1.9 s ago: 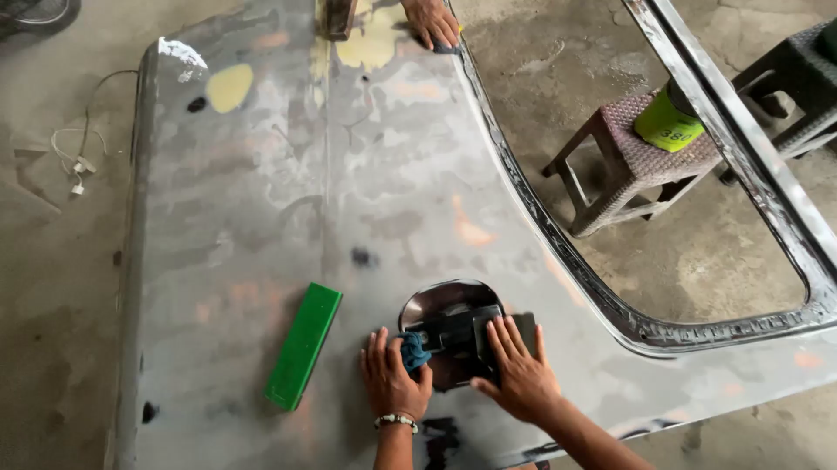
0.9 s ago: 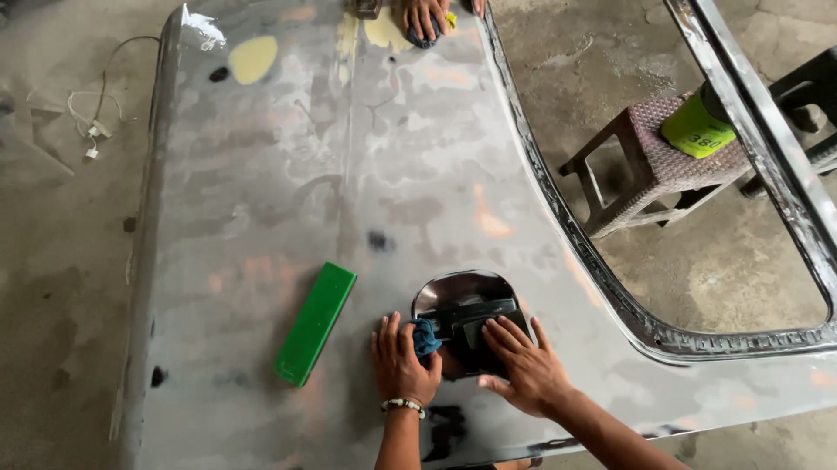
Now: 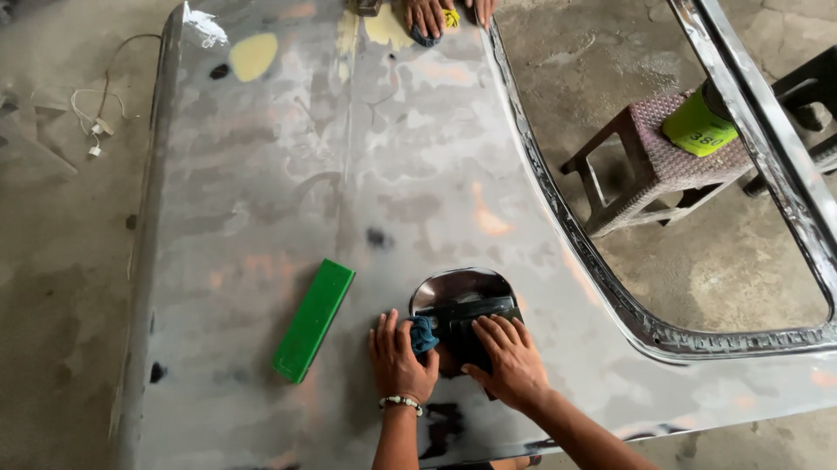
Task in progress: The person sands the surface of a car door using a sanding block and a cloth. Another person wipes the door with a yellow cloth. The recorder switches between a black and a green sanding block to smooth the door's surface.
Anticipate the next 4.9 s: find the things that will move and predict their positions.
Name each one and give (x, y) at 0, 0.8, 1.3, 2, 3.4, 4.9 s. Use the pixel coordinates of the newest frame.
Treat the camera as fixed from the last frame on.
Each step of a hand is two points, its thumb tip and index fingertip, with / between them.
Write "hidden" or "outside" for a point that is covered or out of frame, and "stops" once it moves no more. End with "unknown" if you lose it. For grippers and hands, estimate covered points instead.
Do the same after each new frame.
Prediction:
black sandpaper sheet: (494, 346) (465, 345) (476, 348) (466, 353) (477, 342) (482, 351)
blue cloth: (421, 334) (421, 335) (422, 332) (421, 334) (424, 333) (406, 342)
left hand: (430, 346)/(408, 320) (429, 348)/(407, 321) (428, 345)/(407, 319) (429, 348)/(408, 319) (434, 343)/(410, 321) (414, 343)/(400, 332)
right hand: (467, 368)/(476, 321) (460, 365)/(452, 324) (464, 362)/(474, 318) (443, 375)/(452, 323) (454, 361)/(462, 317) (458, 368)/(463, 329)

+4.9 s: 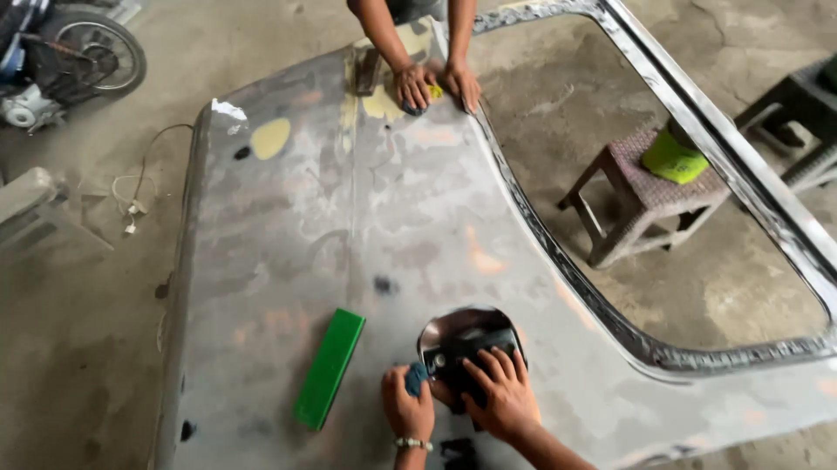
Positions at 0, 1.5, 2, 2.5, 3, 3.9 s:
black sandpaper sheet: (487, 379) (502, 383) (499, 382) (505, 382) (510, 382) (557, 423)
blue cloth: (416, 379) (429, 369) (430, 369) (430, 366) (434, 359) (440, 432)
left hand: (423, 379)/(410, 369) (433, 378)/(415, 360) (434, 376)/(417, 361) (436, 375)/(415, 359) (436, 372)/(418, 353) (447, 453)/(433, 420)
right hand: (466, 397)/(466, 359) (484, 417)/(489, 374) (480, 409)/(486, 370) (482, 413)/(491, 373) (483, 413)/(488, 365) (538, 447)/(534, 406)

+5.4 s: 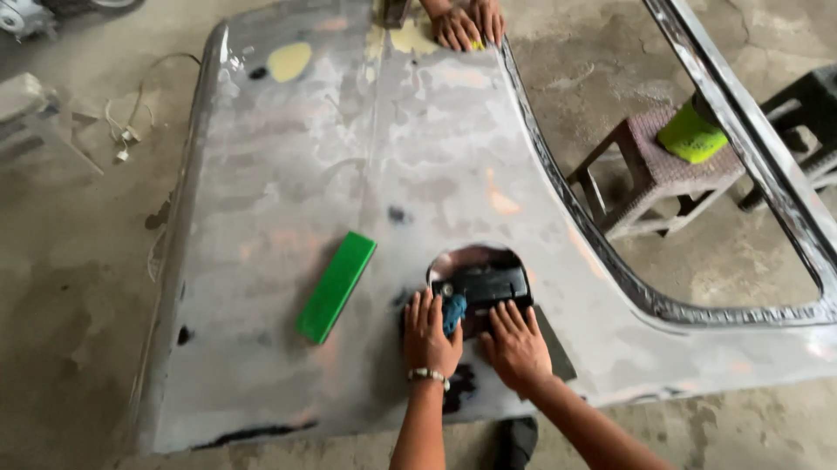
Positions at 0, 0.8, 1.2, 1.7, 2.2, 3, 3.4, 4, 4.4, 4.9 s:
black sandpaper sheet: (544, 346) (538, 340) (503, 330) (484, 341) (502, 327) (521, 342) (536, 319) (481, 350) (482, 360) (508, 342)
blue cloth: (452, 313) (454, 313) (449, 319) (453, 319) (458, 327) (452, 323) (448, 336) stops
left hand: (456, 318)/(436, 291) (457, 322)/(439, 294) (455, 326)/(436, 297) (454, 333)/(439, 304) (459, 343)/(446, 322) (455, 335)/(443, 311) (448, 347)/(437, 325) stops
right hand: (485, 338)/(494, 309) (541, 344)/(555, 305) (469, 355)/(483, 310) (469, 361)/(474, 325) (492, 354)/(481, 325) (519, 367)/(527, 355) (527, 326)/(526, 315) (472, 372)/(469, 344) (467, 380)/(473, 351) (495, 360)/(499, 332)

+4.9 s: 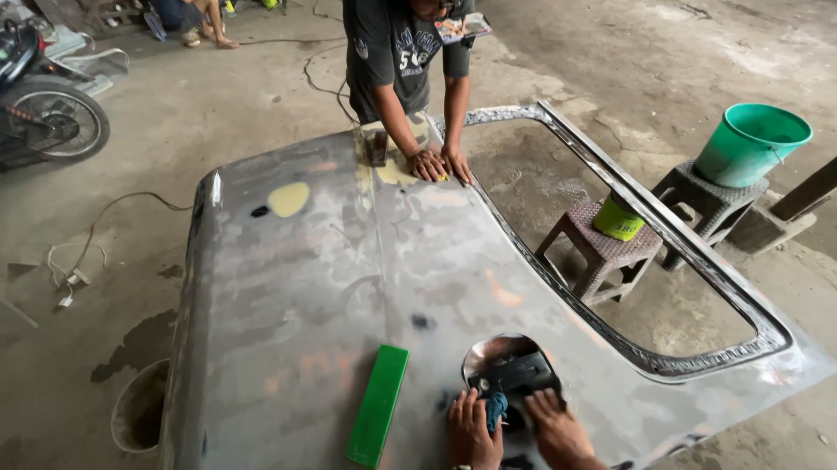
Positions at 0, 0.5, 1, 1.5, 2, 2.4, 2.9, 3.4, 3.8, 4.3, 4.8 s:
black sandpaper sheet: (541, 405) (552, 399) (536, 411) (556, 398) (541, 399) (556, 392) (544, 436) (599, 414) (567, 398) (522, 374) (561, 369)
blue cloth: (496, 409) (492, 414) (496, 434) (495, 438) (494, 429) (494, 444) (492, 439) (491, 442) (553, 403) (592, 386) (543, 401)
left hand: (500, 419)/(482, 399) (490, 424)/(479, 396) (506, 464)/(497, 417) (500, 459)/(494, 420) (499, 458)/(492, 419) (497, 460)/(490, 423) (495, 460)/(490, 422) (493, 457)/(490, 424) (575, 404)/(552, 391) (609, 383)/(592, 385) (563, 399)/(545, 398)
right hand: (534, 425)/(530, 397) (536, 420)/(529, 396) (530, 445)/(511, 407) (536, 419)/(535, 390) (531, 417)/(525, 394) (545, 421)/(541, 393) outside/(530, 439) (587, 449)/(588, 406) (583, 413)/(567, 418) (545, 391)/(530, 379) (564, 384)/(558, 364)

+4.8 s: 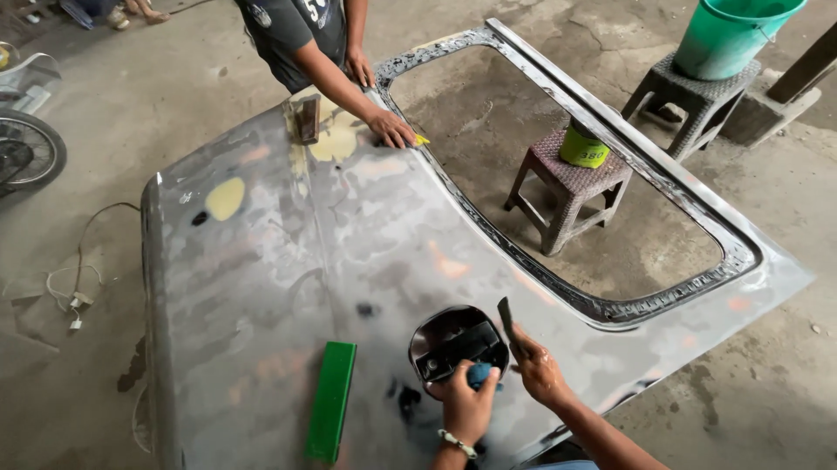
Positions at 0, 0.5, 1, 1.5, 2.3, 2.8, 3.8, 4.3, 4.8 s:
black sandpaper sheet: (510, 329) (540, 335) (522, 371) (520, 329) (520, 338) (516, 301) (527, 298) (544, 317) (586, 354)
blue cloth: (480, 375) (482, 398) (495, 396) (500, 389) (501, 379) (498, 377) (496, 382) (498, 386) (498, 389)
left hand: (498, 371)/(483, 371) (497, 398)/(480, 395) (504, 402)/(484, 372) (507, 387)/(480, 363) (506, 382)/(480, 355) (507, 384)/(480, 360) (506, 388)/(480, 361) (507, 389)/(482, 363) (507, 393)/(482, 369)
right hand: (514, 345)/(508, 324) (537, 368)/(527, 331) (529, 414)/(504, 381) (521, 368)/(502, 336) (530, 379)/(509, 343) (518, 334)/(501, 304) (529, 332)/(513, 298) (547, 354)/(532, 319) (589, 390)/(575, 347)

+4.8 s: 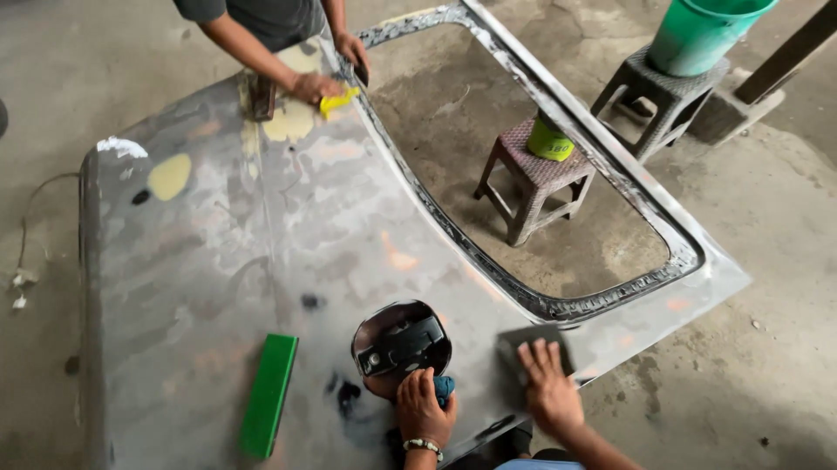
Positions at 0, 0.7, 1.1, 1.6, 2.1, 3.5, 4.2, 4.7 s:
black sandpaper sheet: (534, 354) (542, 379) (515, 401) (554, 357) (620, 320) (666, 298) (718, 266) (709, 279)
blue cloth: (443, 386) (451, 408) (479, 416) (569, 371) (640, 325) (616, 340) stops
left hand: (452, 390)/(429, 366) (456, 420)/(455, 392) (488, 427)/(478, 407) (584, 370)/(567, 359) (659, 324)/(635, 323) (628, 343)/(611, 334) (622, 347)/(605, 337) (622, 345)/(606, 336)
right hand: (533, 389)/(524, 346) (540, 419)/(517, 377) (513, 443)/(499, 400) (553, 405)/(550, 375) (613, 364)/(607, 333) (662, 334)/(652, 297) (698, 279)/(707, 254) (689, 295)/(700, 267)

